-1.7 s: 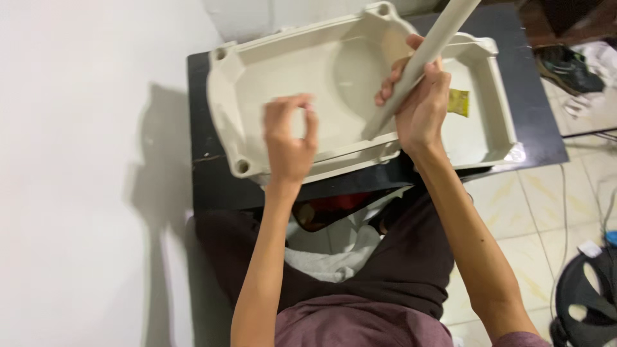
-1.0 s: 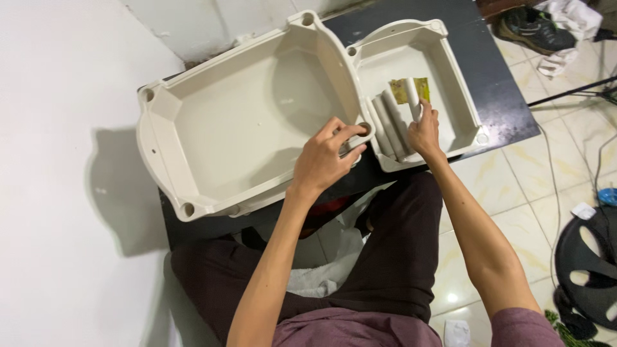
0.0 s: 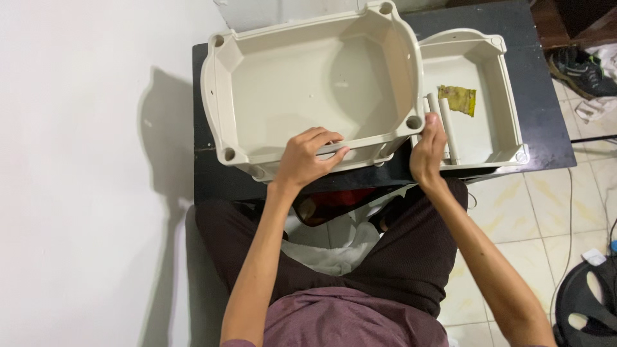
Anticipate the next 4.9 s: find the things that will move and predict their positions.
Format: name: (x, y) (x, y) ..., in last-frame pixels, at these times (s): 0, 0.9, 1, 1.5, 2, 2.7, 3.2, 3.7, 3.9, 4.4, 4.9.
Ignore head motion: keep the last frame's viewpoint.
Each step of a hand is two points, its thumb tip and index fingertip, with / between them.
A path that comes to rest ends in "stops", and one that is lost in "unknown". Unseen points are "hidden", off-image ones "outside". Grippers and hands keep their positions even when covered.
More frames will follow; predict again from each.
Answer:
cream plastic tiered tray rack: (310, 92) (295, 90) (299, 91) (296, 95) (295, 95) (298, 91) (299, 90) (300, 91) (297, 87) stops
left hand: (344, 149)/(338, 142) (375, 138)/(386, 124) (378, 138)/(389, 124) (391, 143)/(387, 130) (391, 143)/(388, 130) (386, 139)/(377, 131) (390, 139)/(377, 133) (388, 138)/(379, 131) (390, 134)/(380, 130) (392, 123)/(379, 123) (388, 129)/(379, 129)
right hand: (433, 115)/(413, 123) (402, 140)/(377, 146) (403, 143)/(376, 143) (405, 147)/(374, 145) (408, 150)/(373, 140) (406, 138)/(379, 134) (408, 136)/(379, 138) (411, 133)/(381, 143) (413, 129)/(382, 141) (418, 119)/(390, 141) (414, 124)/(384, 144)

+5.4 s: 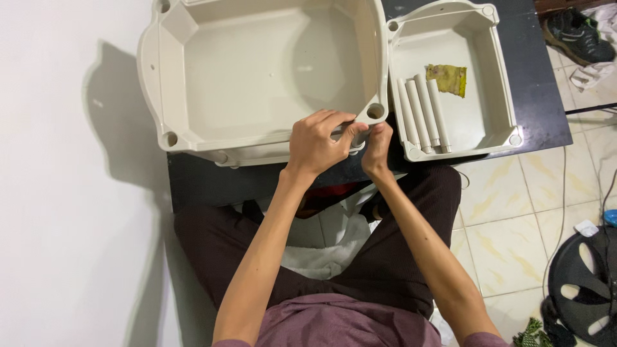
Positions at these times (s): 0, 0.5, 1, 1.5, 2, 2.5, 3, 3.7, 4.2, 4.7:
left hand: (368, 128)/(353, 124) (368, 130)/(351, 126) (360, 126)/(358, 125) (368, 130)/(356, 125) (367, 133)/(359, 128) (356, 141)/(347, 127) (162, 140)/(170, 133) (179, 155)/(221, 152) (184, 169)/(220, 164) (184, 173)/(217, 171)
right hand: (381, 129)/(360, 129) (388, 131)/(359, 127) (390, 125)/(366, 139) (393, 122)/(363, 139) (395, 112)/(363, 130) (386, 118)/(370, 118) (251, 166)/(248, 141) (240, 151)/(250, 135) (217, 169)/(227, 151) (219, 169)/(227, 153)

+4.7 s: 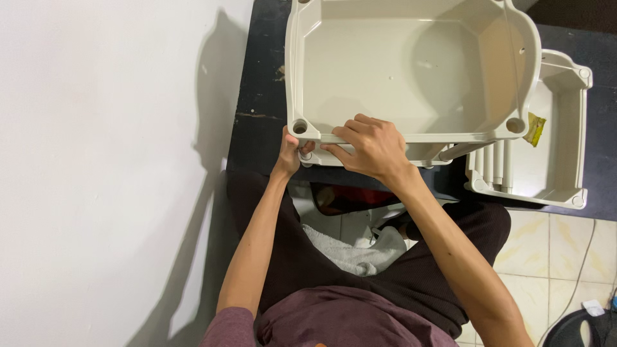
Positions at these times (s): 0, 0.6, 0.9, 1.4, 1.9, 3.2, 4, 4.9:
cream plastic tiered tray rack: (409, 75) (410, 76) (409, 78) (407, 76) (410, 74) (412, 77) (412, 73) (394, 80)
left hand: (289, 141)/(305, 149) (292, 134)/(312, 143) (292, 133)/(310, 142) (288, 130)/(311, 136) (296, 141)/(312, 147) (291, 133)/(307, 157) (375, 148)/(363, 146) (472, 146)/(488, 131)
right hand: (326, 147)/(338, 134) (323, 144)/(339, 133) (325, 145)/(342, 136) (325, 145)/(342, 134) (328, 146)/(340, 136) (329, 148)/(343, 132) (529, 130)/(517, 132) (493, 144)/(454, 135)

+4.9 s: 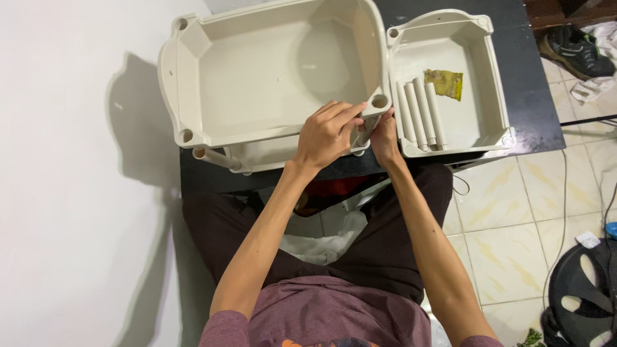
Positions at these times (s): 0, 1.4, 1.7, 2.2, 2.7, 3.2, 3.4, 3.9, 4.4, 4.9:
cream plastic tiered tray rack: (277, 81) (287, 84) (289, 67) (276, 67) (291, 60) (266, 68) (272, 73) (283, 69) (279, 86) (276, 91)
left hand: (359, 122)/(365, 105) (270, 117)/(255, 113) (258, 111)/(240, 88) (305, 153)/(291, 142) (233, 124)/(230, 113) (257, 156)/(252, 148) (312, 165)/(303, 145) (229, 168)/(248, 150) (207, 180)/(232, 174) (202, 184)/(232, 178)
right hand: (395, 111)/(365, 112) (381, 114)/(361, 124) (318, 136)/(319, 130) (422, 66)/(412, 69) (399, 68)/(386, 95) (325, 138)/(327, 142) (340, 112)/(332, 85) (277, 154)/(281, 136) (230, 179)/(234, 161) (228, 181)/(234, 164)

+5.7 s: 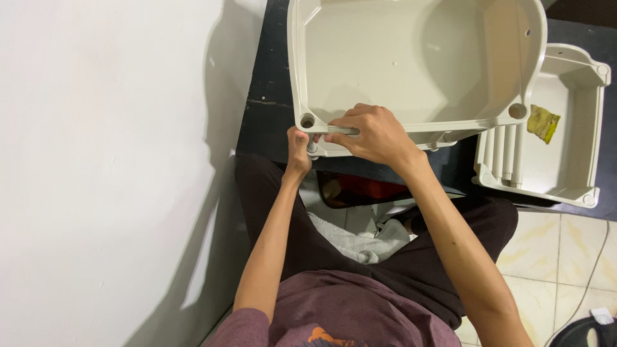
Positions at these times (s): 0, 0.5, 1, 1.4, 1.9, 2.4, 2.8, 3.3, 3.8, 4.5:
left hand: (298, 135)/(316, 140) (293, 128)/(312, 135) (293, 122)/(313, 131) (290, 124)/(311, 135) (289, 126)/(312, 131) (287, 122)/(309, 135) (280, 118)/(307, 132) (296, 133)/(312, 138) (294, 132)/(309, 138) (286, 122)/(308, 140)
right hand: (326, 140)/(333, 125) (324, 134)/(331, 121) (324, 136)/(331, 124) (324, 140)/(332, 129) (323, 138)/(331, 127) (321, 138)/(331, 127) (321, 137)/(330, 125) (322, 139)/(333, 126) (323, 137)/(333, 125) (341, 135)/(343, 119)

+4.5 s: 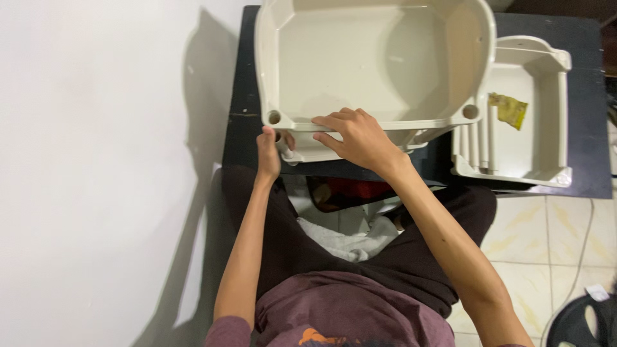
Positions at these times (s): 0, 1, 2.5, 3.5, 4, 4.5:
cream plastic tiered tray rack: (372, 66) (359, 71) (362, 69) (358, 76) (357, 71) (350, 75)
left hand: (264, 130)/(289, 147) (446, 142)/(446, 119) (441, 134)/(443, 116) (442, 138)/(442, 120) (443, 136)/(438, 118) (442, 138)/(437, 120)
right hand: (314, 138)/(315, 123) (457, 136)/(430, 139) (451, 136)/(417, 136) (452, 142)/(418, 136) (452, 137)/(416, 137) (450, 141)/(414, 143)

